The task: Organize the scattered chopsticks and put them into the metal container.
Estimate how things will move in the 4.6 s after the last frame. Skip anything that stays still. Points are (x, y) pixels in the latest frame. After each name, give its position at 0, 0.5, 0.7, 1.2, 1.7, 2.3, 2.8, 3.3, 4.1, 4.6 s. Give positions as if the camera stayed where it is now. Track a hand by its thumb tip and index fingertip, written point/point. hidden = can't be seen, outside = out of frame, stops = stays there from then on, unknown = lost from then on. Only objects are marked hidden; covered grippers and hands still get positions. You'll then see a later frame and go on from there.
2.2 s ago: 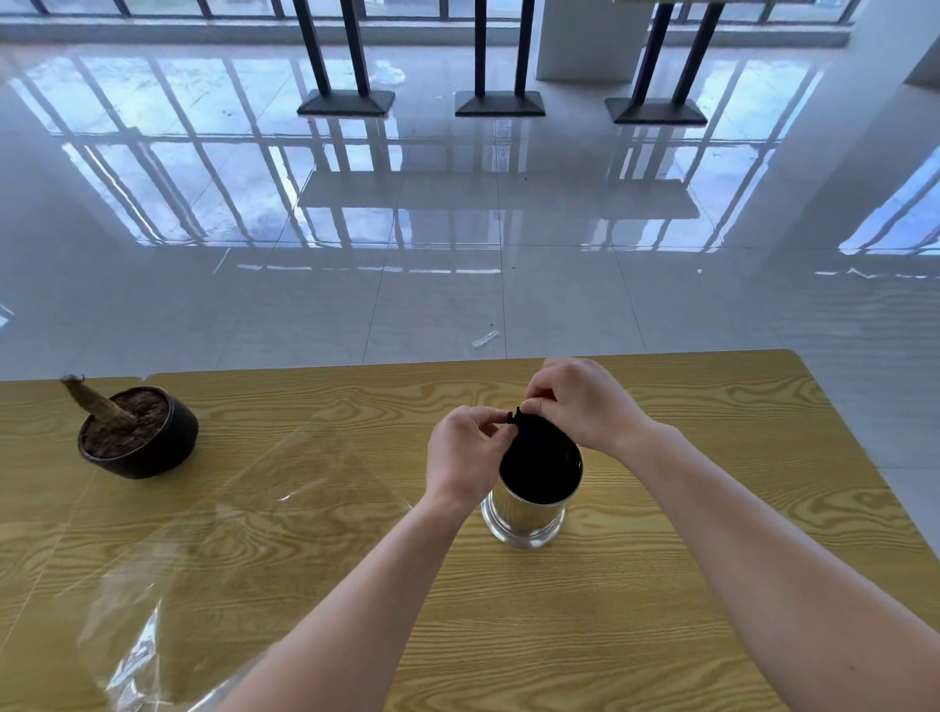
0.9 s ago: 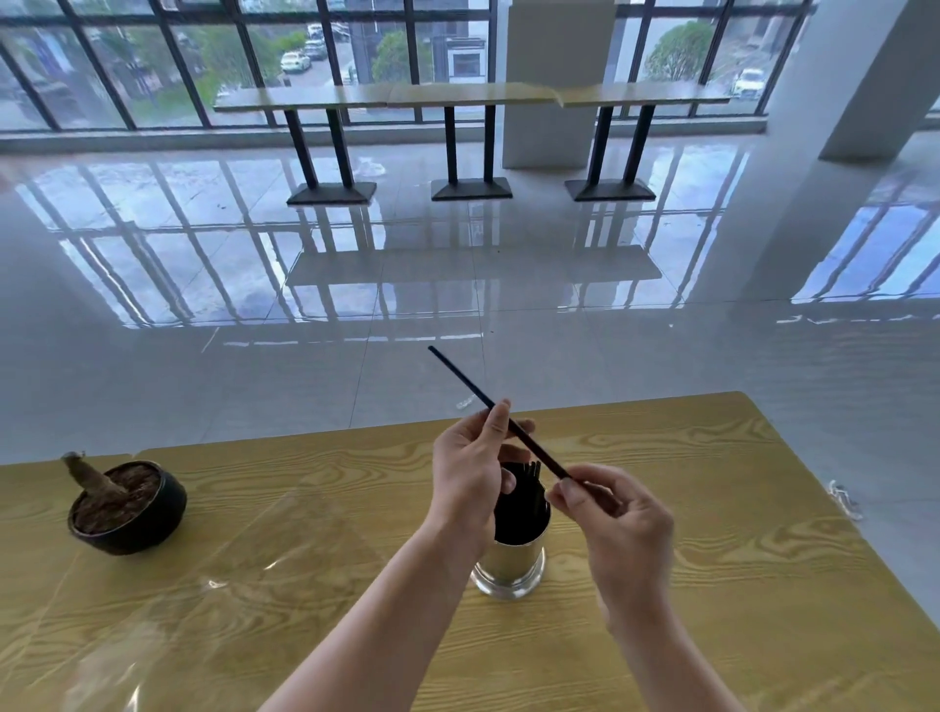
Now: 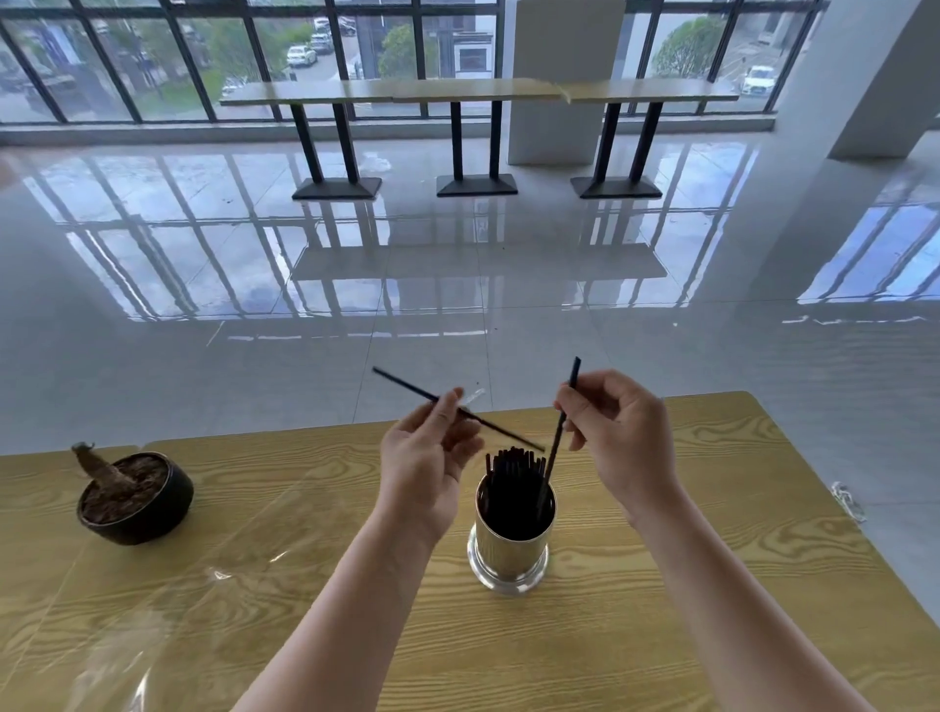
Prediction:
black chopstick: (458, 410) (492, 420) (529, 416) (542, 466) hidden hidden hidden hidden hidden hidden
black chopstick: (558, 435) (531, 429) (544, 425) (546, 468) hidden hidden hidden hidden hidden hidden
left hand: (457, 402)/(468, 399) (489, 421)/(494, 426) (502, 435)/(519, 451) (476, 478)/(466, 462) (491, 461)/(487, 454) (494, 460)/(492, 462) (495, 459)/(488, 459) (507, 436)/(508, 436) (493, 430)/(491, 426) (498, 424)/(495, 417)
right hand: (562, 394)/(563, 395) (539, 406)/(537, 392) (559, 392)/(556, 397) (537, 451)/(543, 463) (525, 473)/(528, 458) (524, 438)/(521, 426) (514, 434)/(515, 439) (509, 402)/(509, 408) (537, 469)/(535, 463) (536, 445)/(543, 444)

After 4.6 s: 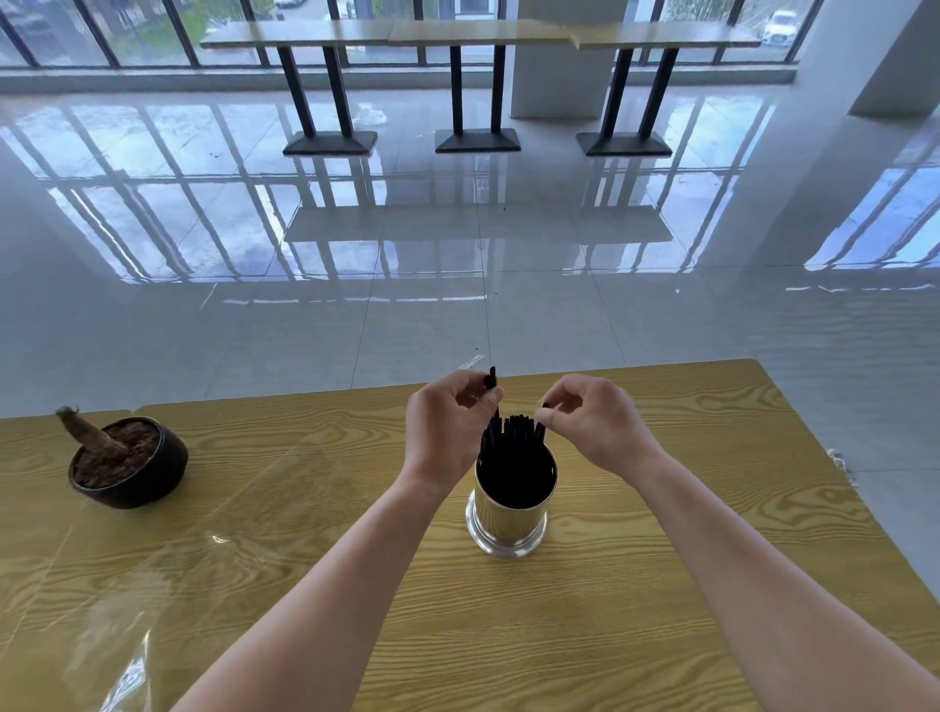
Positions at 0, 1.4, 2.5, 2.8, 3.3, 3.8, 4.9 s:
small bunch of black chopsticks: (493, 408) (514, 386) hidden hidden hidden hidden hidden
left hand: (499, 390)/(497, 383) (453, 395)/(454, 398) (490, 433)/(473, 409) (495, 441)/(481, 414) (504, 436)/(485, 412) (500, 432)/(485, 409) (483, 374)/(491, 384)
right hand: (539, 412)/(545, 411) (585, 369)/(586, 361) (541, 431)/(536, 414) (558, 426)/(556, 409) (541, 413)/(539, 396) (525, 408)/(517, 416) (564, 400)/(561, 390)

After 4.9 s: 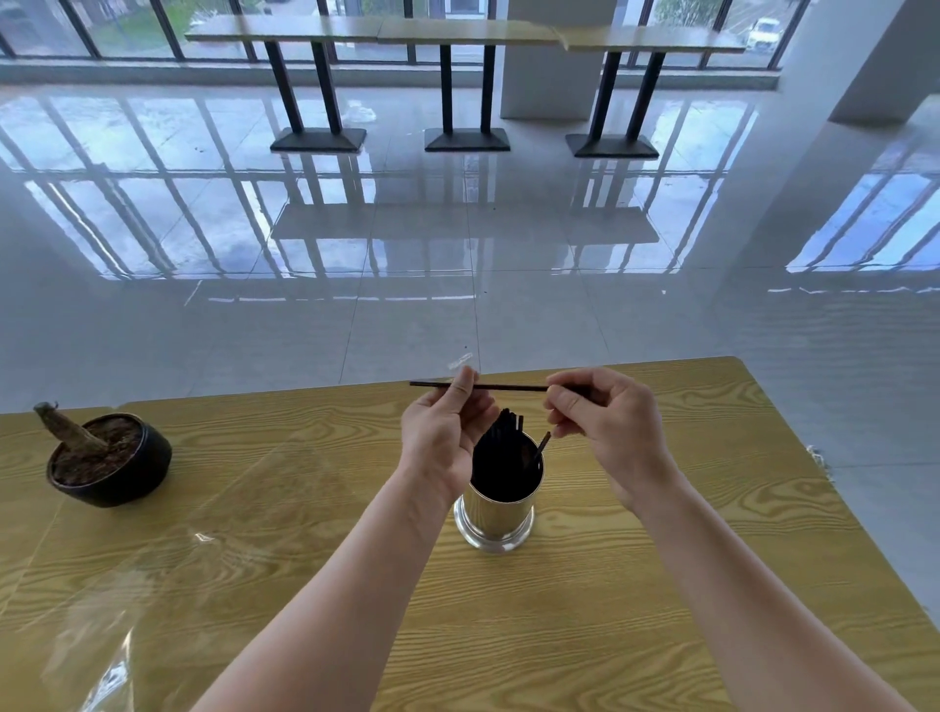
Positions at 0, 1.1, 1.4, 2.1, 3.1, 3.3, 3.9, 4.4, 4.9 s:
left hand: (472, 370)/(480, 380) (480, 461)/(468, 403) (493, 470)/(487, 409) (491, 459)/(465, 416) (493, 462)/(466, 415) (493, 461)/(466, 412) (495, 470)/(467, 418) (491, 467)/(464, 415) (458, 447)/(424, 387)
right hand: (552, 396)/(549, 386) (536, 451)/(551, 428) (524, 439)/(519, 423) (514, 437)/(517, 438) (504, 436)/(514, 397) (509, 434)/(513, 394) (510, 446)/(528, 409) (512, 438)/(527, 393) (499, 422)/(512, 371)

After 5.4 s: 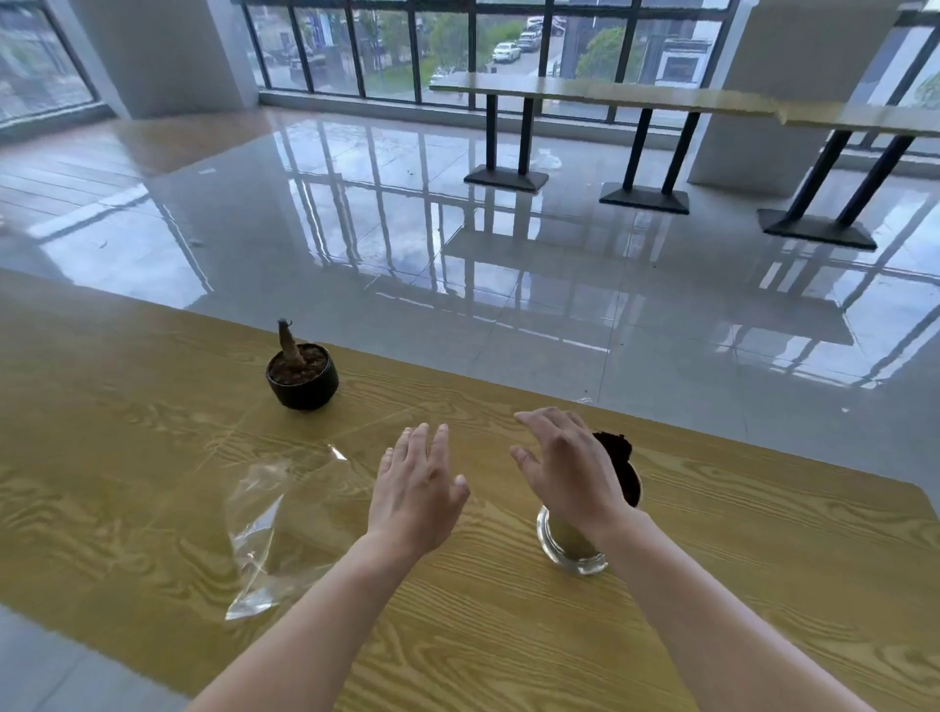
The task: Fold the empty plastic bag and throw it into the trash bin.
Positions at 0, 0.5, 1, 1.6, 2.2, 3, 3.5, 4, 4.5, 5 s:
clear plastic bag: (331, 514) (331, 514) (337, 505) (336, 514) (357, 510) (316, 548) (274, 552) (253, 526) (26, 676) outside
left hand: (460, 471)/(438, 420) (383, 506)/(364, 466) (267, 537)/(234, 523) (297, 542)/(278, 562) (274, 565)/(271, 562) (220, 512)/(273, 527) (267, 564)/(262, 555) (215, 550)/(216, 527) outside outside
right hand: (516, 447)/(521, 413) (469, 471)/(471, 448) (462, 491)/(493, 490) (423, 512)/(440, 523) (439, 520)/(436, 508) (379, 583)/(357, 575) (326, 592)/(331, 569) (330, 543)/(334, 539) (136, 658)/(144, 620) outside

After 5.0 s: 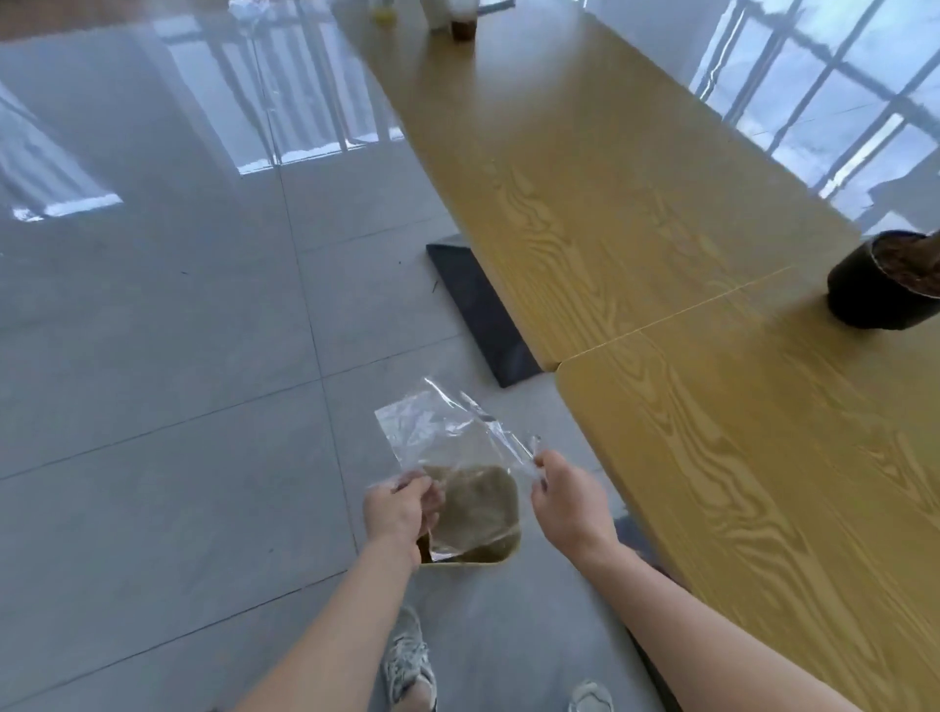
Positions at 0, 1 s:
clear plastic bag: (458, 470) (454, 518)
left hand: (431, 485)/(429, 477) (438, 524)/(428, 536)
right hand: (545, 479)/(538, 471) (482, 498)/(475, 490)

